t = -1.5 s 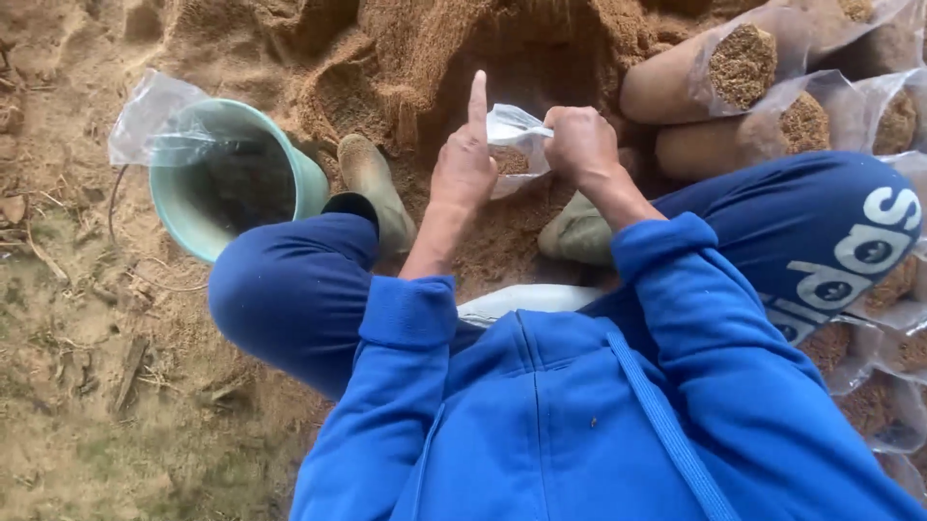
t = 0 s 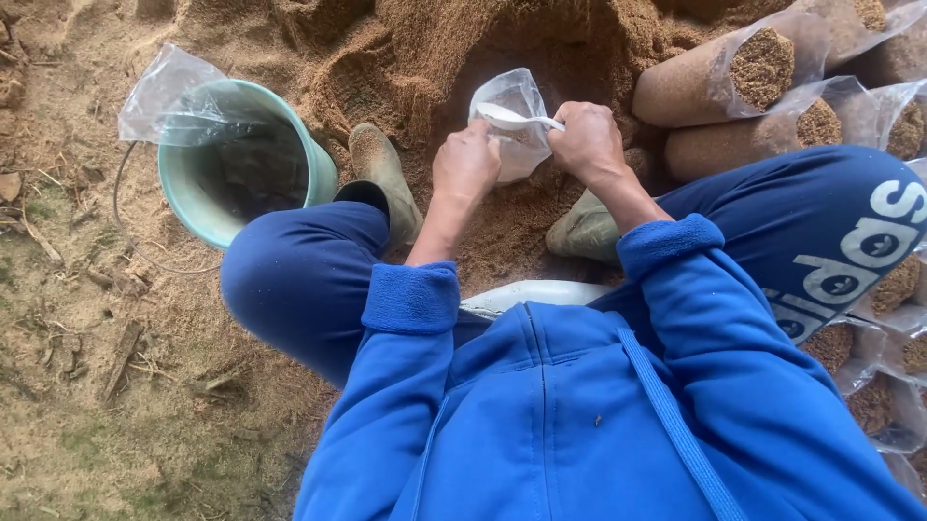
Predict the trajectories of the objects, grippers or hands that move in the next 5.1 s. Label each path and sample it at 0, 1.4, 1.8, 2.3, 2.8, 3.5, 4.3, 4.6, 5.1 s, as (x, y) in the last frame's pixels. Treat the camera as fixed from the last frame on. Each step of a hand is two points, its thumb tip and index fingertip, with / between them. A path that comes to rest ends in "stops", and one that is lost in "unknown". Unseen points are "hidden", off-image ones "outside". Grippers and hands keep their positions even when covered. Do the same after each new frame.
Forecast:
clear plastic bag of sawdust: (510, 127) (516, 132) (517, 131) (515, 130) (519, 133) (522, 129) (513, 134) (521, 129) (530, 118)
white plastic scoop: (516, 117) (579, 150) (558, 142) (564, 98) (577, 69) (541, 101) (580, 184) (571, 182) (560, 144)
left hand: (495, 141)/(488, 140) (481, 149)/(493, 152) (478, 146)/(485, 113) (483, 142)/(487, 103) (485, 142)/(488, 105) (485, 140)/(490, 104) (465, 142)/(473, 111) (476, 145)/(480, 110) (490, 140)/(489, 101)
right hand: (557, 133)/(554, 138) (589, 173)/(578, 177) (565, 148)/(564, 144) (588, 127)/(582, 121) (616, 99)/(604, 91) (582, 129)/(577, 131) (608, 181)/(617, 180) (600, 183)/(604, 187) (575, 152)/(567, 147)

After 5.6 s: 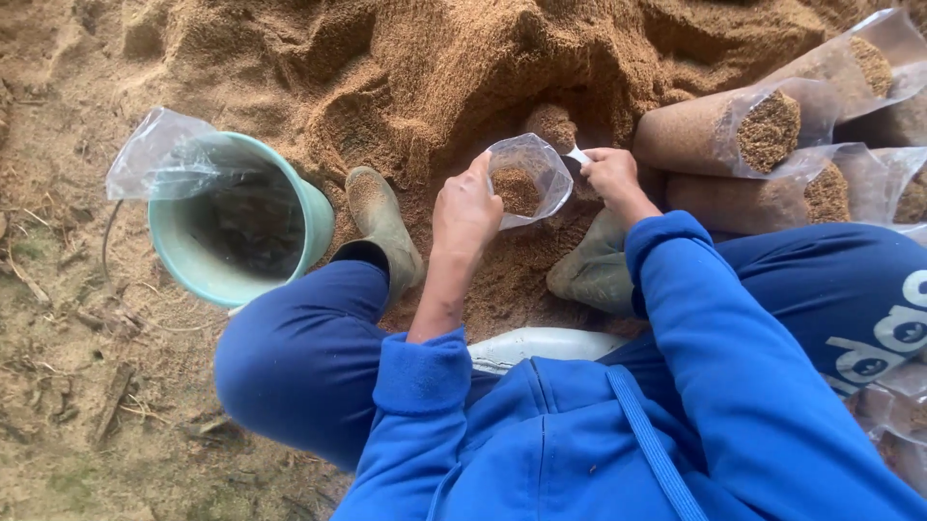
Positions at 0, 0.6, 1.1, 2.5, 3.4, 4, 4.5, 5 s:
white plastic scoop: (563, 142) (578, 119) (530, 160) (578, 153) (589, 121) (527, 169) (597, 117) (601, 171)
left hand: (480, 199)/(486, 157) (479, 195)/(483, 150) (480, 188)/(489, 148) (493, 173)/(495, 139) (478, 191)/(479, 192) (476, 175)/(480, 179) (492, 185)/(479, 187) (487, 202)/(482, 210)
right hand: (582, 170)/(581, 154) (621, 151)/(615, 127) (569, 177)/(570, 180) (584, 161)/(582, 156) (623, 157)/(617, 136) (569, 195)/(565, 192) (638, 151)/(628, 136) (622, 191)/(611, 188)

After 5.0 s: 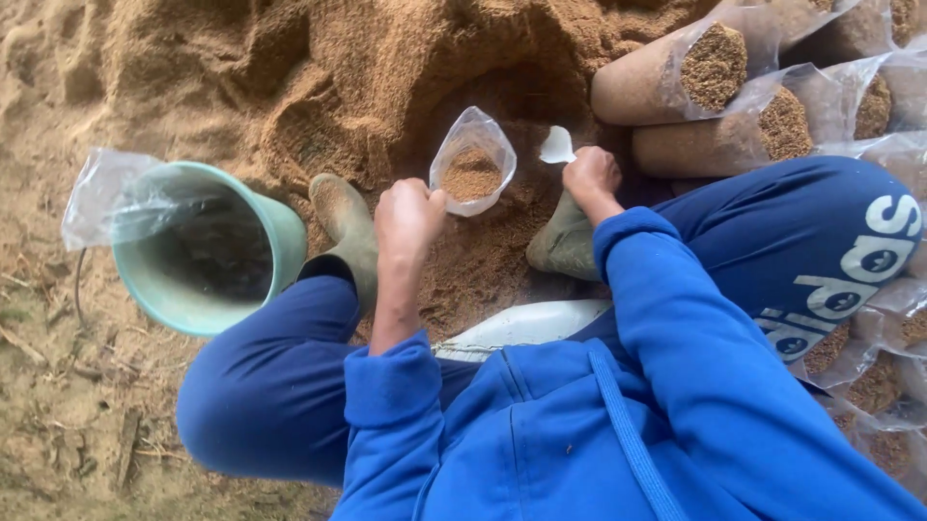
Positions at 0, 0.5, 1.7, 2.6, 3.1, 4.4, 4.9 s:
clear plastic bag of sawdust: (472, 165) (473, 162) (464, 173) (464, 139) (464, 145) (472, 162) (474, 178)
white plastic scoop: (558, 148) (511, 134) (497, 120) hidden hidden hidden (471, 193)
left hand: (438, 204)/(436, 211) (441, 198)/(445, 211) (427, 191)/(429, 192) (435, 188)/(442, 189) (444, 177)/(440, 181) (431, 178)/(431, 181) (423, 185)/(424, 191)
right hand: (581, 164)/(572, 163) (522, 142)/(516, 135) (556, 136)/(543, 121) (486, 161)/(482, 169) (447, 166)/(459, 160) (492, 172)/(497, 173) (504, 202)/(498, 207)

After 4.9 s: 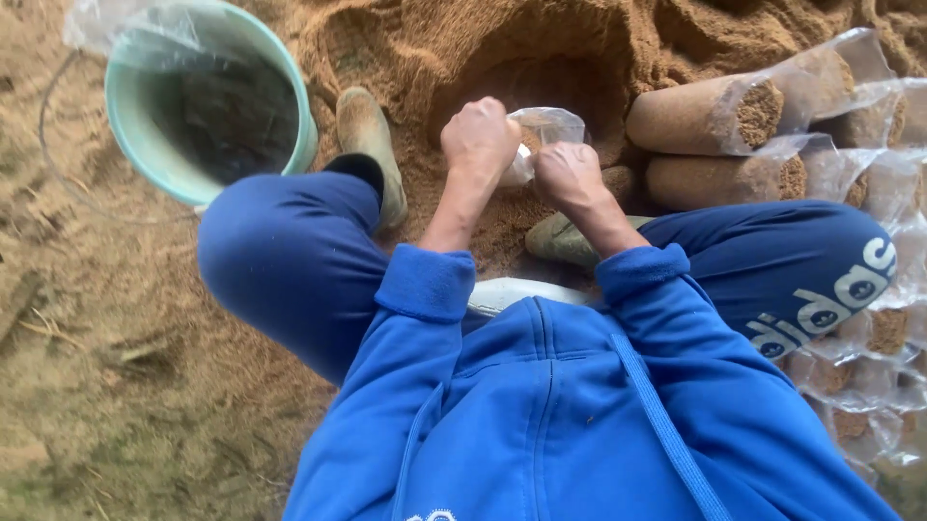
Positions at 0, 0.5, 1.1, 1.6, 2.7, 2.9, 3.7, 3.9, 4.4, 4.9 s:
clear plastic bag of sawdust: (536, 139) (548, 154) (524, 156) (571, 159) (600, 134) (582, 123) (557, 41) (571, 24) (547, 35) (556, 8)
white plastic scoop: (523, 155) (527, 181) (538, 166) (547, 153) (581, 144) (585, 124) (526, 183) (479, 181) (537, 150) (492, 168)
left hand: (492, 125)/(487, 133) (527, 164)/(514, 158) (505, 177)/(492, 175) (561, 133)/(549, 135) (565, 102)/(551, 100) (542, 83)/(538, 89) (511, 34)/(506, 61) (512, 21)/(517, 51) (499, 32)/(491, 60) (493, 19)/(499, 48)
right hand: (551, 174)/(541, 177) (538, 189)/(540, 196) (518, 172)/(513, 176) (581, 153)/(576, 161) (601, 158)/(610, 151) (626, 137)/(626, 126) (569, 205)/(564, 213) (505, 194)/(502, 204) (540, 151)/(543, 163) (508, 177)/(511, 189)

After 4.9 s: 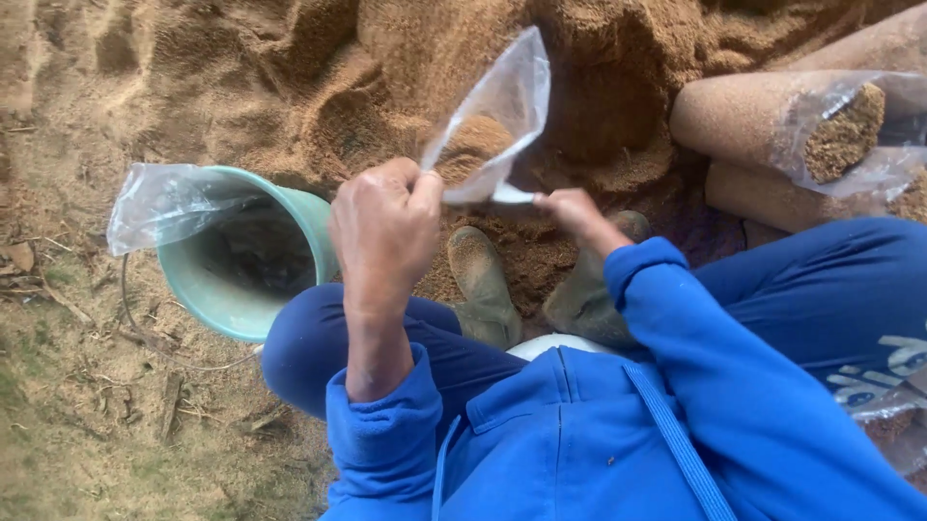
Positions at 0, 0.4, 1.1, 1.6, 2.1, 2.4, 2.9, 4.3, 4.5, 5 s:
clear plastic bag of sawdust: (488, 130) (520, 162) (542, 173) (568, 229) (554, 220) (555, 217) (604, 186) (574, 172) (580, 181) (596, 174)
white plastic scoop: (513, 194) (523, 196) (541, 199) (599, 153) (596, 156) (589, 156) (591, 165) (626, 116) (645, 110) (682, 125)
left hand: (411, 183)/(431, 211) (438, 187)/(442, 217) (470, 201)/(470, 219) (506, 205)/(503, 220) (534, 226)/(493, 195) (519, 242)/(499, 176) (546, 192)/(558, 107) (527, 159)/(544, 156) (523, 165)/(554, 140) (547, 160)/(558, 152)
right hand: (533, 199)/(540, 212) (528, 156)/(529, 172) (568, 208)/(573, 211) (604, 159)/(610, 161) (603, 173)/(609, 162) (599, 174)/(598, 165) (585, 177)/(586, 172) (644, 157)/(641, 142) (667, 156)/(662, 142) (718, 174)/(712, 151)

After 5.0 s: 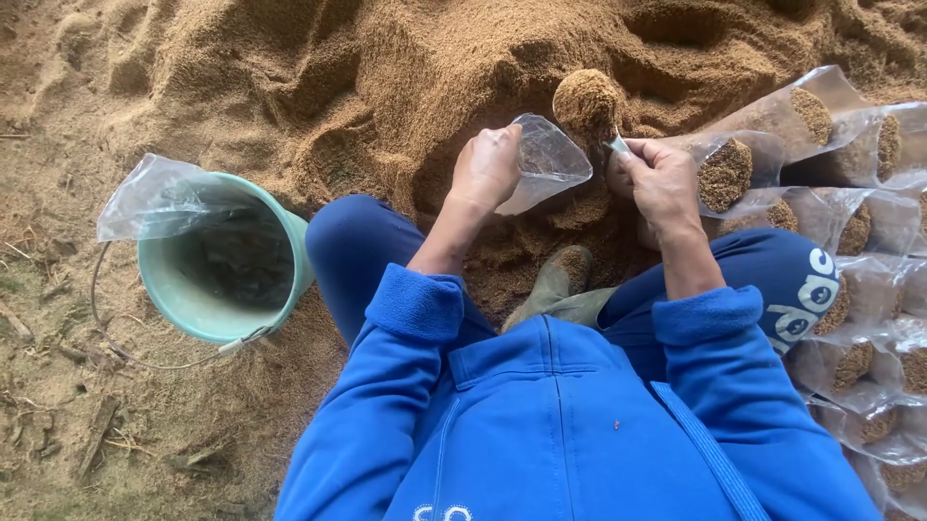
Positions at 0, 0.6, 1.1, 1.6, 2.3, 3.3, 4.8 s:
clear plastic bag of sawdust: (543, 165) (540, 165) (545, 143) (548, 148) (545, 167) (526, 178) (508, 196)
white plastic scoop: (598, 119) (602, 105) (590, 176) (574, 167) (600, 122) (532, 165) (525, 181)
left hand: (509, 149)/(516, 148) (494, 153)/(506, 156) (501, 133)/(511, 132) (505, 141)/(520, 120) (505, 154)/(515, 136) (525, 211)/(516, 194) (494, 223)/(492, 227)
right hand: (623, 153)/(619, 140) (630, 151)/(628, 143) (603, 200)/(596, 197) (579, 173)/(577, 167) (623, 152)/(620, 140) (563, 183)/(567, 185) (558, 179)/(558, 182)

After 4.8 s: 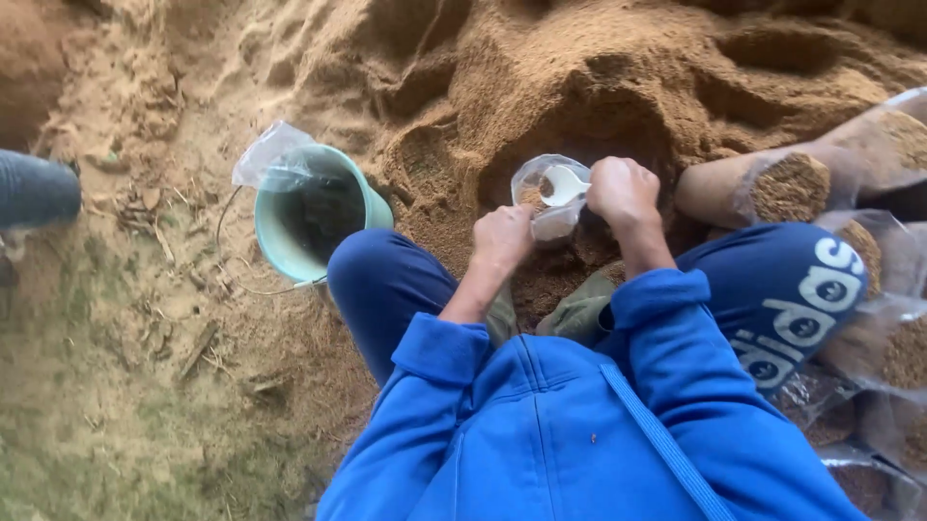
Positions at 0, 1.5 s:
white plastic scoop: (565, 185) (607, 168)
right hand: (597, 186)/(599, 190) (649, 197)/(643, 186)

